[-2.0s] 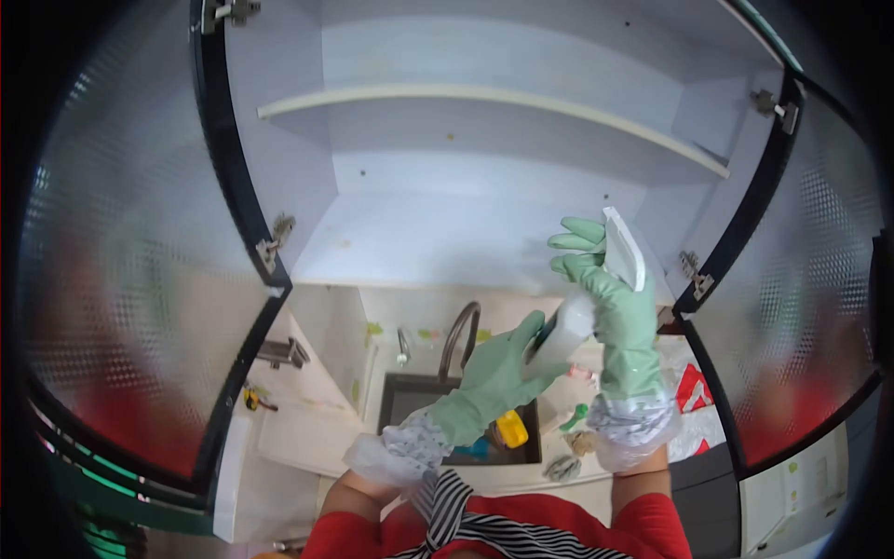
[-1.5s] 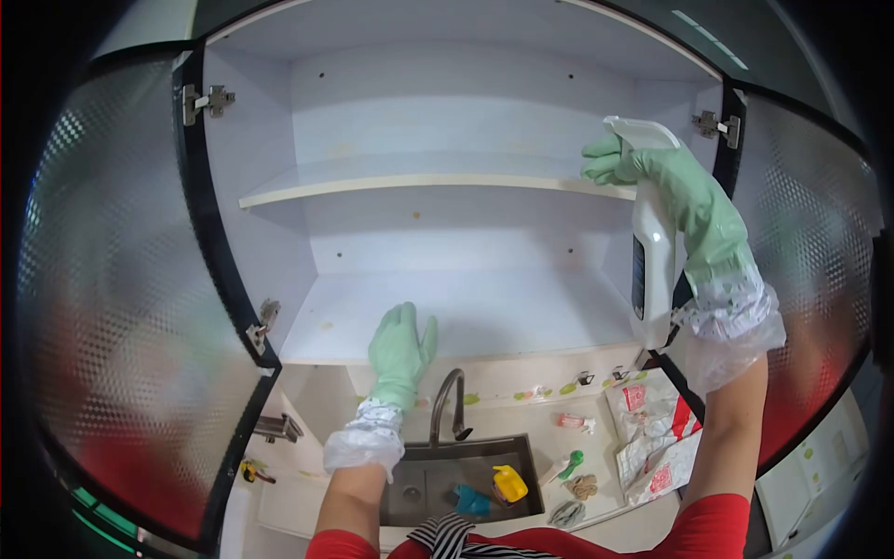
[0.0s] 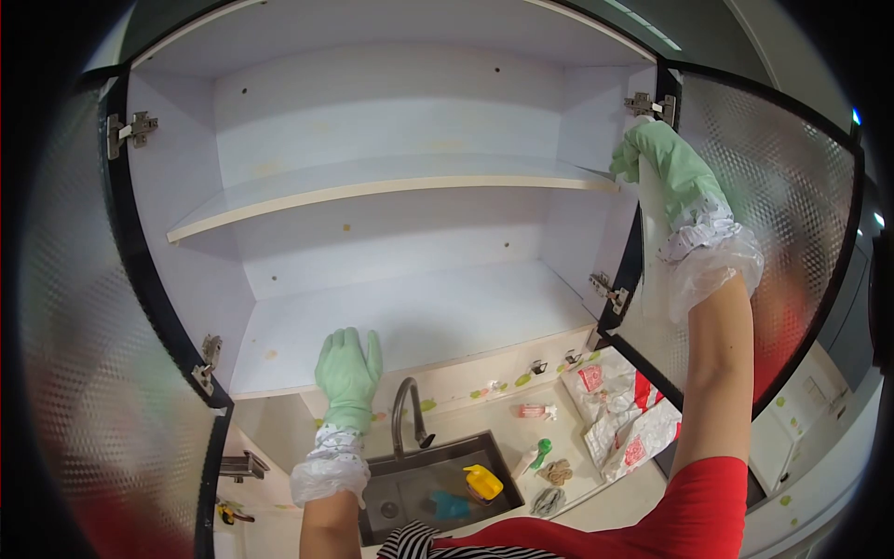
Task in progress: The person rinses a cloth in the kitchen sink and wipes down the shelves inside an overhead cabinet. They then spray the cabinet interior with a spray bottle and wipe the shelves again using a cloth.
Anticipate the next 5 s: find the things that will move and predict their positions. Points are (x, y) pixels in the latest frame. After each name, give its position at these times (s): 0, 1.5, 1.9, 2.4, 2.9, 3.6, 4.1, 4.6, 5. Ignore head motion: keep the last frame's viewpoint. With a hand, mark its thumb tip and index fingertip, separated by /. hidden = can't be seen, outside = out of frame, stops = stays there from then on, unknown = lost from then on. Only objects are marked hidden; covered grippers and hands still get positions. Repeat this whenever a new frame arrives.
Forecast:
white spray bottle: (654, 224) (320, 220) (355, 200) (379, 182) (432, 176) (608, 205) (577, 234) (614, 368) (618, 372)
right hand: (633, 152)/(617, 134) (253, 168)/(243, 153) (292, 145)/(283, 126) (330, 112)/(327, 82) (391, 93)/(391, 67) (591, 118)/(574, 106) (558, 163)/(542, 119) (596, 320)/(585, 304) (608, 316)/(599, 301)

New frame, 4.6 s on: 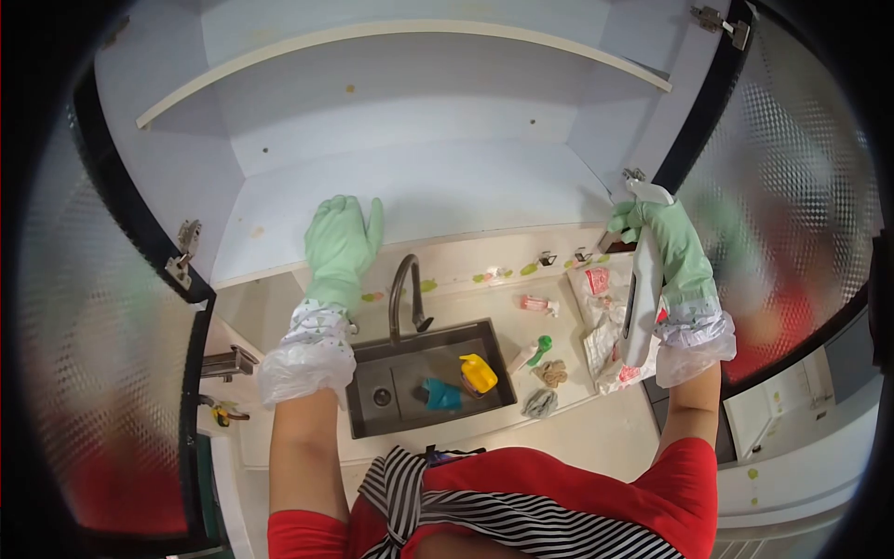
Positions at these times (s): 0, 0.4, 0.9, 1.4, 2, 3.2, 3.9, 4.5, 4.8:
white spray bottle: (645, 275) (647, 281) (631, 277) (489, 279) (343, 278) (581, 253) (579, 307) (598, 310) (602, 307)
left hand: (375, 205)/(355, 216) (376, 206)/(355, 213) (378, 205)/(357, 215) (342, 295)/(308, 268) (326, 417)/(305, 413) (292, 191)/(255, 183) (309, 190)/(270, 186) stops
right hand: (634, 216)/(623, 196) (646, 216)/(637, 198) (622, 202)/(612, 194) (450, 218)/(432, 186) (284, 235)/(274, 220) (561, 183)/(546, 157) (545, 249)/(527, 225) (577, 257)/(561, 232) (580, 257)/(560, 233)

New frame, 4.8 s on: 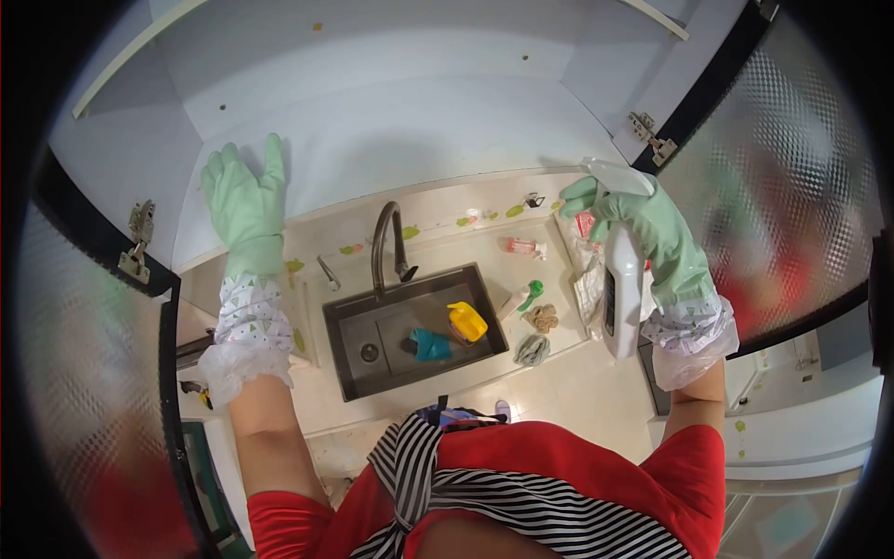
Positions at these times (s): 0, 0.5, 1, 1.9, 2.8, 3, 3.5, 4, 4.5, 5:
white spray bottle: (623, 264) (617, 261) (634, 261) (640, 261) (598, 295) (583, 320) (573, 326) (581, 324) stops
grey-green cloth: (532, 349) (532, 349) (532, 349) (532, 349) (532, 349) (532, 349) (532, 349) (532, 349) (540, 349) (582, 268)
left hand: (275, 144)/(230, 148) (276, 146)/(231, 149) (275, 147)/(233, 148) (275, 148)/(229, 148) (283, 145)/(243, 151) (273, 153)/(253, 141) (269, 187)/(253, 169) (275, 192)/(257, 176) (280, 191)/(260, 175) (279, 152)/(240, 158)
right hand: (602, 208)/(573, 178) (592, 200)/(567, 166) (615, 197)/(597, 178) (648, 193)/(646, 168) (611, 260)/(620, 244) (596, 293)/(607, 286) (594, 305)/(604, 304) (574, 326)/(586, 330) (538, 345)/(544, 340) (603, 272)/(582, 243)

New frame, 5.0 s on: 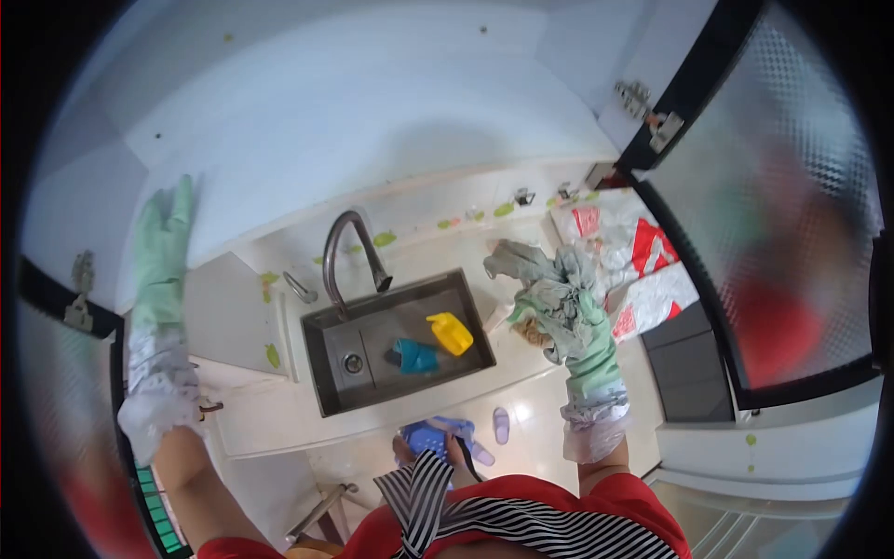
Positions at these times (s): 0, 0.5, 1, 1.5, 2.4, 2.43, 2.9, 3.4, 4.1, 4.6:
grey-green cloth: (555, 293) hidden hidden outside hidden hidden hidden hidden hidden hidden

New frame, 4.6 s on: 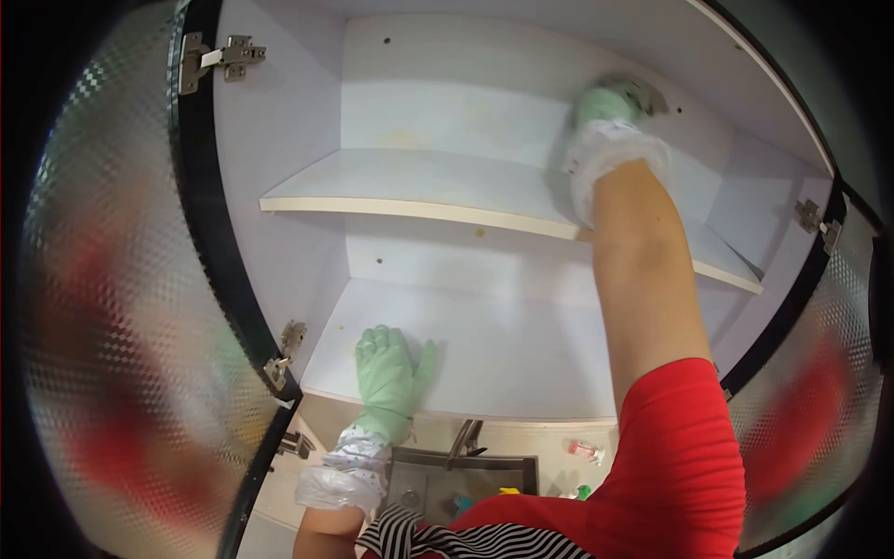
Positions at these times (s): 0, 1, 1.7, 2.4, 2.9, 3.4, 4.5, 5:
grey-green cloth: (631, 95) (519, 91) (401, 45) (349, 109) (377, 32) (350, 105) (307, 164) (686, 221)
right hand: (584, 94)/(588, 85) (540, 65)/(535, 63) (402, 37)/(409, 39) (337, 91)/(356, 81) (393, 41)/(413, 42) (376, 101)/(390, 103) (310, 179)/(318, 171) (667, 213)/(668, 211)

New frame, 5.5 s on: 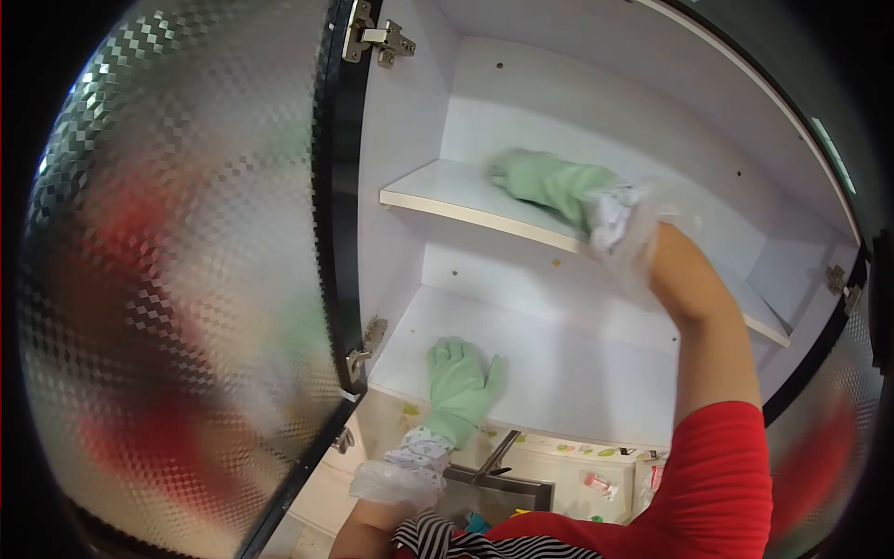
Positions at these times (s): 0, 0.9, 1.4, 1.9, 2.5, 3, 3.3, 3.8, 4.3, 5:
grey-green cloth: (501, 169) (688, 251) (604, 225) (754, 286) (731, 269) (522, 177) (449, 155) (458, 177) (439, 199) (450, 176)
right hand: (504, 198)/(510, 190) (707, 216)/(713, 213) (636, 242)/(616, 216) (749, 287)/(758, 280) (725, 262)/(729, 260) (510, 179)/(523, 175) (438, 162)/(439, 159) (427, 176)/(416, 172) (466, 197)/(423, 175) (445, 181)/(469, 170)

